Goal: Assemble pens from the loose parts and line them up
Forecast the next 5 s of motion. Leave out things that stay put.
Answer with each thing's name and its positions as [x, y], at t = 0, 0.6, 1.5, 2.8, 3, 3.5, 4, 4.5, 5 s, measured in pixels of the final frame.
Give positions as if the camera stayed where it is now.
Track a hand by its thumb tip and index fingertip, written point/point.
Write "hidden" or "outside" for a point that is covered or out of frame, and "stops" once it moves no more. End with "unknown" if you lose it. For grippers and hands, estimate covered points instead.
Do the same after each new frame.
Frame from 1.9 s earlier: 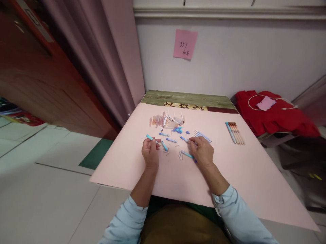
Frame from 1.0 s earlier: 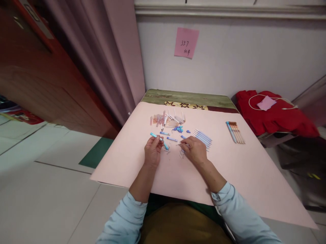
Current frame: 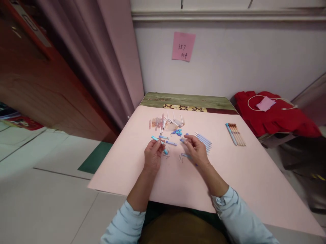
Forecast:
turquoise pen upper barrel: [155, 139] [169, 133] [176, 138] [166, 135] [160, 133] [155, 133] [154, 133] [153, 133] [158, 134]
left hand: [161, 140]/[161, 140] [172, 135]/[171, 134] [179, 140]/[179, 140] [167, 135]/[168, 136] [160, 133]/[161, 133] [155, 133]/[156, 133] [154, 133]/[156, 133] [156, 133]/[157, 134] [160, 133]/[161, 135]
right hand: [186, 141]/[184, 138] [189, 137]/[187, 137] [188, 141]/[188, 139] [194, 138]/[193, 136] [192, 139]/[191, 138] [193, 147]/[192, 148] [178, 148]/[176, 148] [170, 147]/[171, 150] [174, 142]/[174, 142]

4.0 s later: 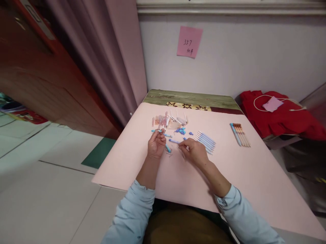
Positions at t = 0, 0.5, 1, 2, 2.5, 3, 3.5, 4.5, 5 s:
turquoise pen upper barrel: [157, 131] [157, 131] [162, 132] [172, 135] [170, 134] [164, 130] stops
light blue pen lower barrel with refill: [206, 148] [206, 148] [206, 148] [206, 148] [206, 148] [206, 148] [206, 148] [204, 145] [189, 137]
left hand: [158, 131]/[159, 131] [159, 131]/[160, 132] [163, 131]/[164, 133] [177, 136]/[177, 137] [170, 134]/[171, 133] [165, 132]/[167, 132] [164, 132]/[167, 132] [166, 131]/[167, 132] [167, 131]/[168, 133]
right hand: [181, 147]/[179, 147] [173, 145]/[174, 149] [178, 140]/[177, 141] [183, 139]/[180, 135] [209, 131]/[207, 129] [208, 146]/[208, 148] [205, 148]/[206, 149] [207, 146]/[207, 147] [192, 140]/[191, 138]

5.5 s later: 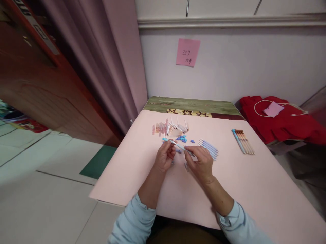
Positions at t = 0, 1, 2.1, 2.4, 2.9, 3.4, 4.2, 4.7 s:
left hand: [171, 141]/[172, 141] [174, 142]/[175, 142] [176, 144]/[175, 142] stops
right hand: [187, 151]/[185, 149] [191, 152]/[187, 148] [187, 153]/[190, 146] [189, 153]/[190, 152] [186, 155]/[189, 148] [189, 153]/[190, 156] [190, 153]/[188, 156] [187, 154]/[189, 153]

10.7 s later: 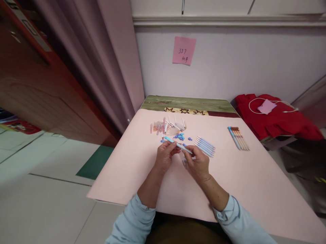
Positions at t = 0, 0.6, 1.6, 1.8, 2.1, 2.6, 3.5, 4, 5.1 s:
left hand: [176, 143]/[176, 143] [176, 143]/[177, 144] [171, 140]/[174, 141] [171, 140]/[174, 141] [170, 140]/[175, 140] [176, 143]/[176, 143] stops
right hand: [185, 150]/[186, 149] [183, 152]/[184, 152] [182, 153]/[184, 149] [183, 153]/[185, 152] [184, 152]/[184, 153] [183, 153]/[184, 151] [180, 154]/[184, 150] [183, 152]/[185, 151] [184, 152]/[183, 155]

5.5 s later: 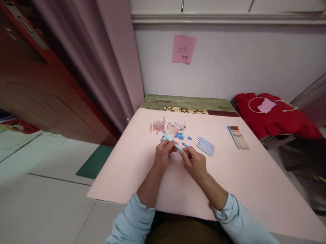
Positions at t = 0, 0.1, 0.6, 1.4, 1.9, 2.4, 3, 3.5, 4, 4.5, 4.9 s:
turquoise pen upper barrel: [168, 138] [169, 136] [164, 133] [173, 135] [179, 137] [184, 139] [186, 138] [186, 141] [187, 143] [183, 140] [179, 138]
light blue pen lower barrel with refill: [180, 148] [179, 148] [172, 149] [173, 151] [174, 151] [177, 152] [177, 151] [177, 154] [180, 156] [183, 158] [183, 155]
small blue pen end cap: hidden hidden hidden [182, 136] [191, 131] [191, 131] [191, 132] [189, 134] [190, 138] [183, 132] [177, 131]
left hand: [175, 142]/[176, 143] [175, 142]/[177, 143] [168, 139]/[171, 139] [173, 141]/[178, 140] [177, 144]/[181, 142] [181, 147]/[184, 145] [182, 147]/[185, 146] [183, 148]/[185, 147] [184, 150]/[187, 149] [183, 150]/[184, 148] [183, 148]/[182, 146]
right hand: [182, 152]/[183, 153] [183, 152]/[182, 155] [188, 148]/[186, 148] [184, 139]/[183, 139] [191, 133]/[191, 131] [192, 131]/[192, 129] [192, 132]/[191, 130] [190, 134]/[189, 133] [191, 137]/[190, 136] [197, 137]/[196, 135] [183, 159]/[184, 159]

